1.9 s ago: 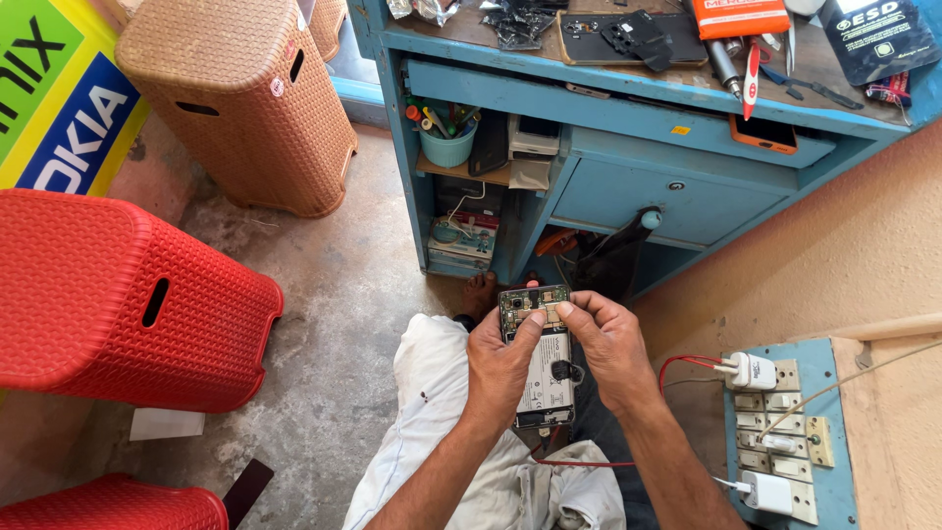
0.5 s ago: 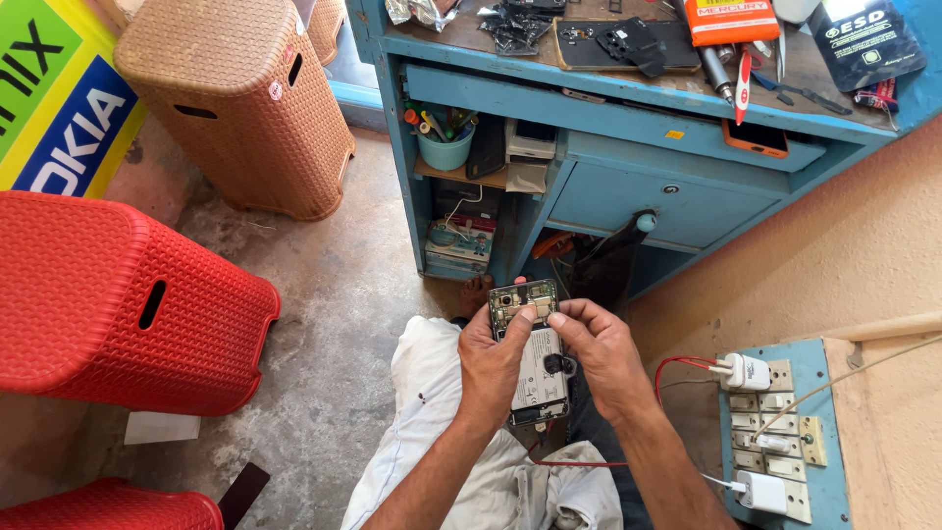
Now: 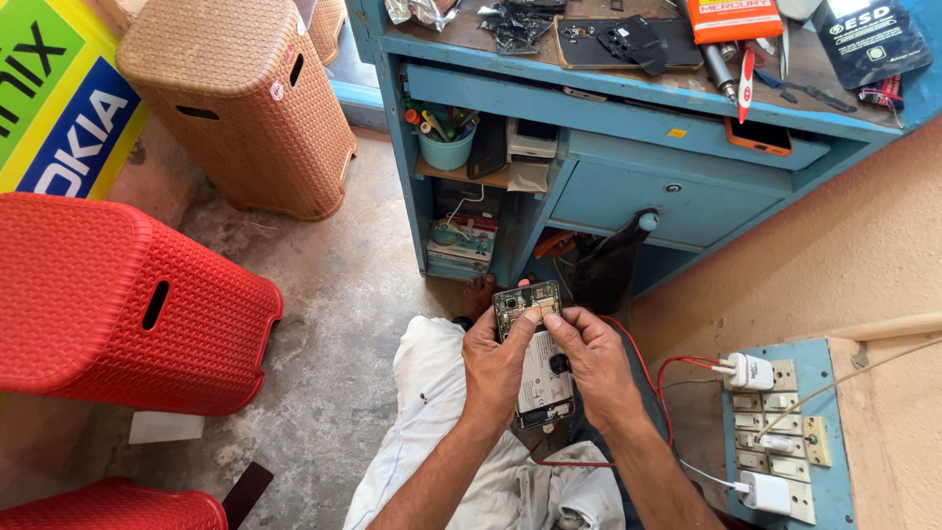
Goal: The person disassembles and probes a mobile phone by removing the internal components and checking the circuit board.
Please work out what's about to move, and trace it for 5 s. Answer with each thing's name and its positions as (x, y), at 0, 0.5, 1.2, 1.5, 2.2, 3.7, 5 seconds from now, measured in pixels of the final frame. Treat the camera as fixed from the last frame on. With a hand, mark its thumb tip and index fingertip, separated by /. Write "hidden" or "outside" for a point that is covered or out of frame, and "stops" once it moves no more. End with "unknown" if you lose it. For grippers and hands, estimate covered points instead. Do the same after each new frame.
opened mobile phone: (536, 353) (564, 383) (553, 380) (539, 369) (514, 344) (524, 354) (523, 358)
silver phone battery: (540, 372) (574, 398) hidden hidden hidden hidden hidden
left hand: (532, 312)/(531, 289) (509, 345)/(542, 267) (546, 335)/(532, 293) (547, 317)/(520, 290) (511, 285)/(493, 279) (509, 285)/(505, 295) (510, 290)/(507, 298)
right hand: (553, 319)/(544, 322) (563, 330)/(543, 336) (557, 350)/(533, 356) (576, 368)/(526, 358) (551, 361)/(516, 355) (560, 331)/(523, 316) (551, 333)/(536, 322)

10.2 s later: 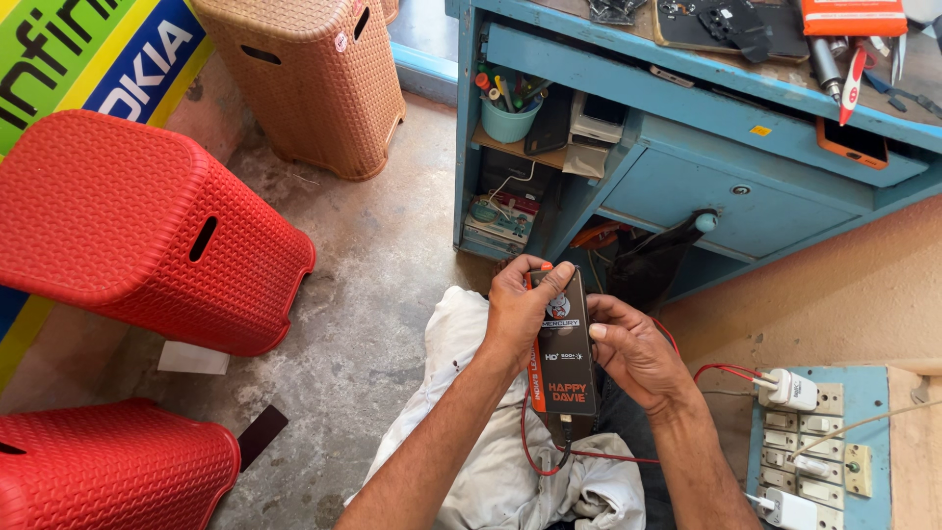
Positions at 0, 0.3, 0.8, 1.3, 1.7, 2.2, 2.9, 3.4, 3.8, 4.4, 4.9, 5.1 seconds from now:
opened mobile phone: (561, 342) (560, 341) (561, 342) (550, 320) (552, 313) (550, 290) (554, 311) (552, 310) (557, 314) stops
left hand: (567, 265)/(559, 276) (566, 264)/(560, 275) (566, 263)/(559, 274) (537, 244)/(530, 253) (531, 239)/(528, 242) (565, 265)/(533, 227) (539, 282)/(565, 243) (548, 309)/(577, 256) (553, 315)/(585, 258) (558, 320)/(586, 272) (534, 270)/(583, 267) (533, 269)/(584, 271)
right hand: (594, 327)/(578, 305) (594, 327)/(578, 305) (594, 326)/(578, 304) (572, 354)/(553, 338) (574, 349)/(555, 336) (563, 337)/(573, 304) (589, 291)/(583, 268) (585, 305)/(571, 271) (581, 287)/(581, 270) (578, 291)/(578, 282) stops

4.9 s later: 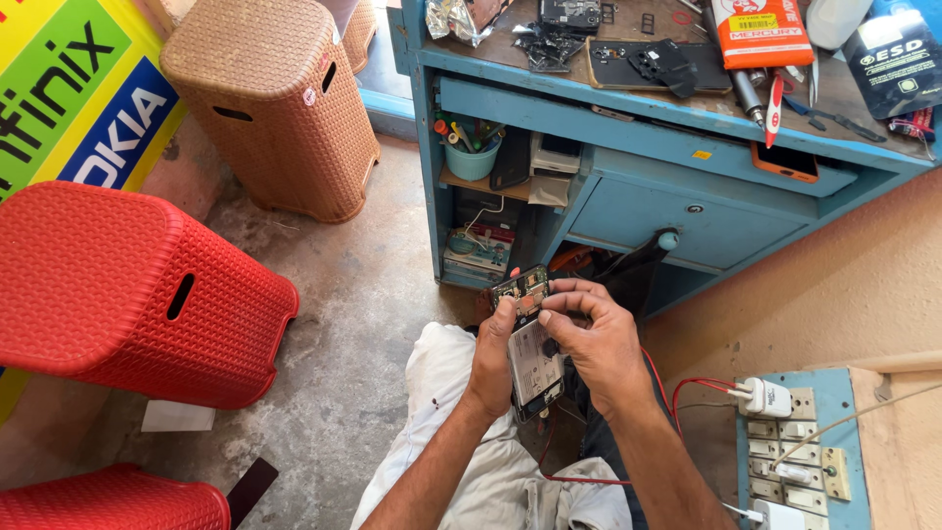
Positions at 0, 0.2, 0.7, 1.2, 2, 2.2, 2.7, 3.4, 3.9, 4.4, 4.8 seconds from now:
opened mobile phone: (528, 342) (529, 342) (528, 343) (528, 339) (529, 325) (528, 326) (529, 328) (505, 326) (513, 342) stops
silver phone battery: (533, 359) (534, 359) (530, 366) (529, 368) hidden hidden hidden (512, 340) (513, 344) (515, 348) (518, 352)
left hand: (500, 300)/(549, 293) (499, 300)/(551, 296) (498, 301)/(543, 293) (504, 303)/(547, 307) (520, 312)/(542, 304) (512, 309)/(539, 304) (518, 313)/(539, 307) (481, 291)/(521, 289) (521, 295)/(507, 252) (489, 290)/(517, 260) (490, 293)/(513, 253)
right hand: (544, 317)/(544, 308) (544, 318)/(545, 310) (524, 328)/(524, 316) (523, 328)/(523, 316) (525, 326)/(527, 322) (524, 327)/(524, 320) (524, 328)/(526, 324) (532, 347)/(540, 311) (526, 367)/(519, 331) (535, 345)/(544, 331) (550, 343)/(557, 335)

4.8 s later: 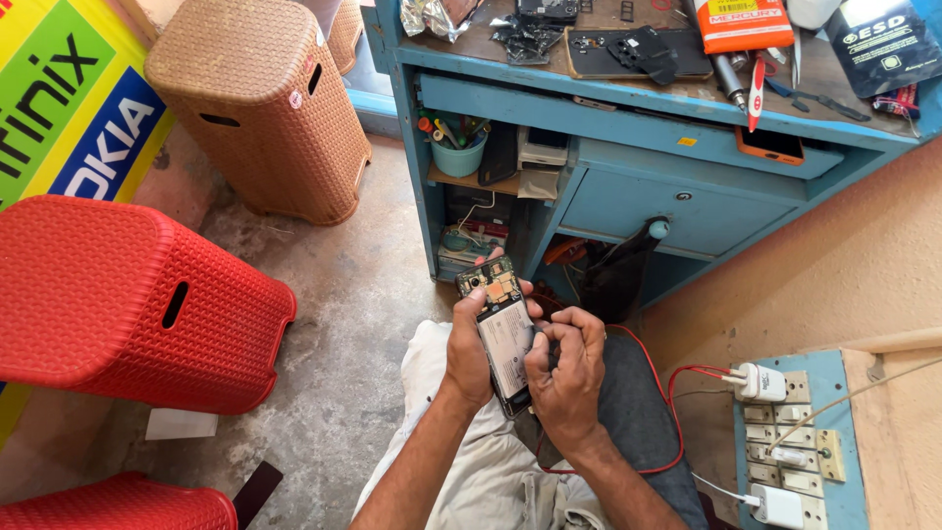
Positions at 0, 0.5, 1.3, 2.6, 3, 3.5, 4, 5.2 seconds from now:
opened mobile phone: (502, 336) (498, 334) (502, 333) (495, 335) (492, 334) (512, 345) (535, 365) (606, 373)
silver phone battery: (508, 349) (512, 351) (715, 446) hidden hidden (628, 386) (655, 428) (690, 437)
left hand: (478, 291)/(500, 250) (472, 285)/(496, 253) (467, 282)/(529, 279) (463, 291)/(503, 246) (458, 288)/(498, 244) (476, 291)/(529, 273) (512, 311)/(553, 291) (589, 393)/(591, 362)
right hand: (540, 338)/(547, 330) (557, 340)/(562, 334) (647, 375)/(647, 423) (670, 473)/(626, 473) (680, 465)/(623, 441) (627, 391)/(636, 350) (654, 438)/(687, 415) (639, 365)/(626, 351)

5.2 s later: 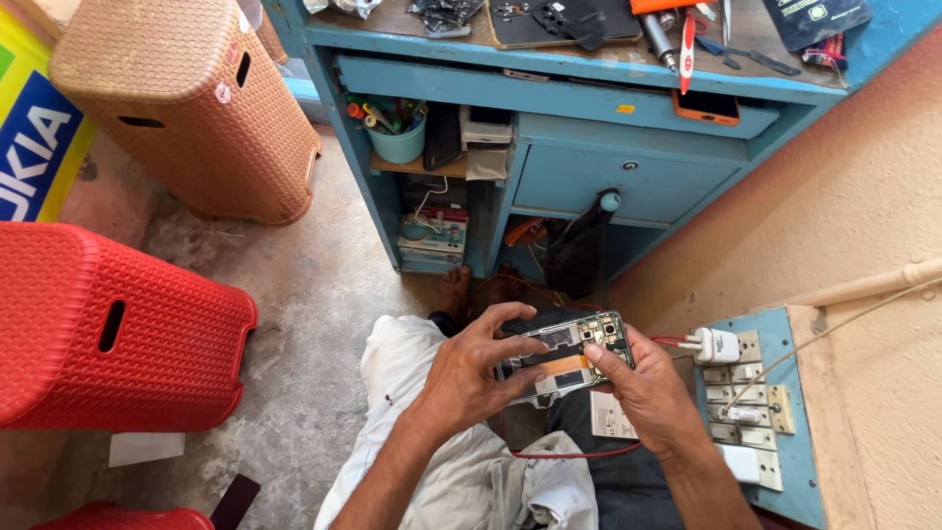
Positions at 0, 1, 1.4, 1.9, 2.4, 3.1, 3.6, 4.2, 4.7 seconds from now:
opened mobile phone: (562, 358) (573, 347) (619, 325) (561, 382) (551, 388) (555, 390) (555, 393) (547, 419) (546, 418)
red charging cable: (618, 450) (635, 456) (650, 459) (631, 471) stops
left hand: (544, 381)/(544, 349) (490, 372)/(485, 352) (450, 388)/(455, 367) (543, 407)/(535, 366) (531, 405)/(528, 376) (534, 407)/(532, 379) (532, 412)/(532, 366) (545, 402)/(535, 400) (554, 404)/(538, 395)
right hand: (595, 345)/(583, 332) (626, 331)/(609, 325) (664, 318)/(651, 310) (602, 366)/(584, 344) (591, 381)/(579, 351) (585, 380)/(577, 358) (583, 377)/(580, 367) (561, 377)/(559, 362) (559, 373)/(558, 360)

